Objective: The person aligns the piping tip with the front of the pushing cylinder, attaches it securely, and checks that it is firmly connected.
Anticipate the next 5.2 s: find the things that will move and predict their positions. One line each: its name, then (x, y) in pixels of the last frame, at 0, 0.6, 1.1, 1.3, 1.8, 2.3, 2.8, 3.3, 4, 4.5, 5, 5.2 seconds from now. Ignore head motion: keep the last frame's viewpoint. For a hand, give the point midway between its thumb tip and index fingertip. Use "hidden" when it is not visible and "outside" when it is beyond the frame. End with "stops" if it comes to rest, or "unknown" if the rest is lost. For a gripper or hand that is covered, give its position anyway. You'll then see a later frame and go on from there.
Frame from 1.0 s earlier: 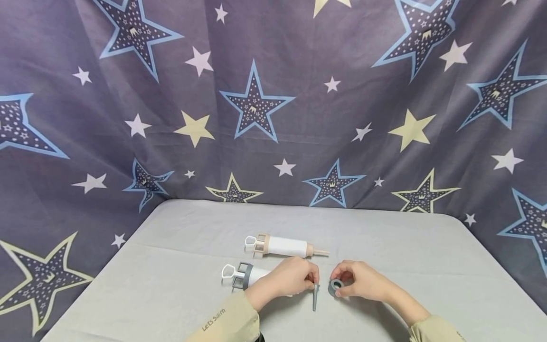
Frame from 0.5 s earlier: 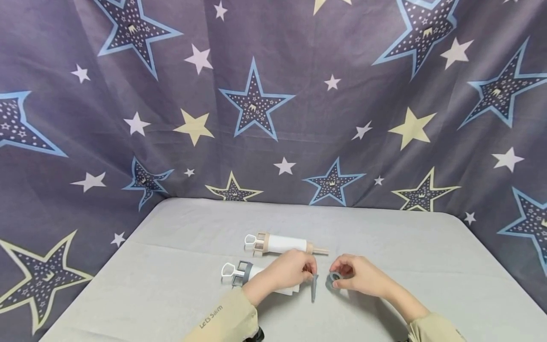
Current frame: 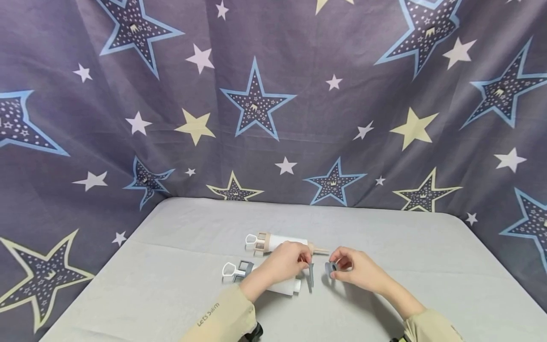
long gray piping tip: (310, 277) (307, 249) (310, 242) (312, 242) (315, 243) (317, 243) (317, 245) hidden hidden hidden hidden hidden
gray screw ring: (331, 270) (327, 261) (321, 253) (318, 248) (316, 244) (317, 242) (317, 245) (317, 250) (320, 261) (321, 267) stops
left hand: (303, 263) (294, 241) (297, 235) (298, 236) (303, 241) (307, 243) (303, 244) (295, 247) (287, 264) (281, 282) stops
right hand: (325, 268) (320, 260) (314, 253) (312, 248) (310, 243) (311, 242) (311, 244) (311, 249) (313, 260) (313, 266) stops

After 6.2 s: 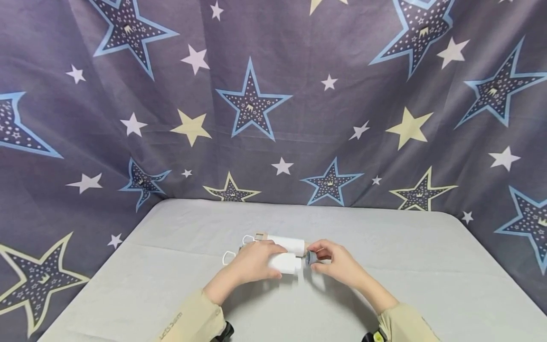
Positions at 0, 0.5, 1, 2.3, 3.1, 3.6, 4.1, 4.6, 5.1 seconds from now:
gray screw ring: (311, 257) (310, 248) (309, 246) (310, 244) (311, 246) (312, 247) (312, 246) (314, 248) (314, 250)
white piping cylinder with gray cap: (266, 261) (270, 248) (270, 246) (273, 247) stops
left hand: (279, 264) (283, 250) (284, 247) (289, 247) (290, 247) stops
right hand: (303, 257) (303, 246) (302, 245) (303, 243) (305, 243) stops

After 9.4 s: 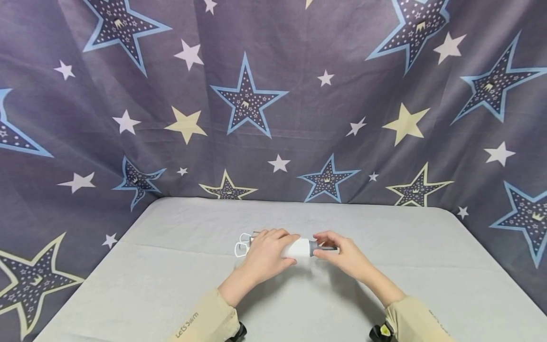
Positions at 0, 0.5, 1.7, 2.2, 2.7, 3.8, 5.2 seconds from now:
gray screw ring: (314, 248) (314, 248) (315, 250) (316, 250) (316, 250) (316, 254) (308, 272)
white piping cylinder with gray cap: (276, 249) hidden (278, 250) (278, 251) (279, 251) (278, 253) (272, 269)
right hand: (308, 243) (309, 247) (310, 246) (309, 249) (309, 248) (309, 253) (300, 269)

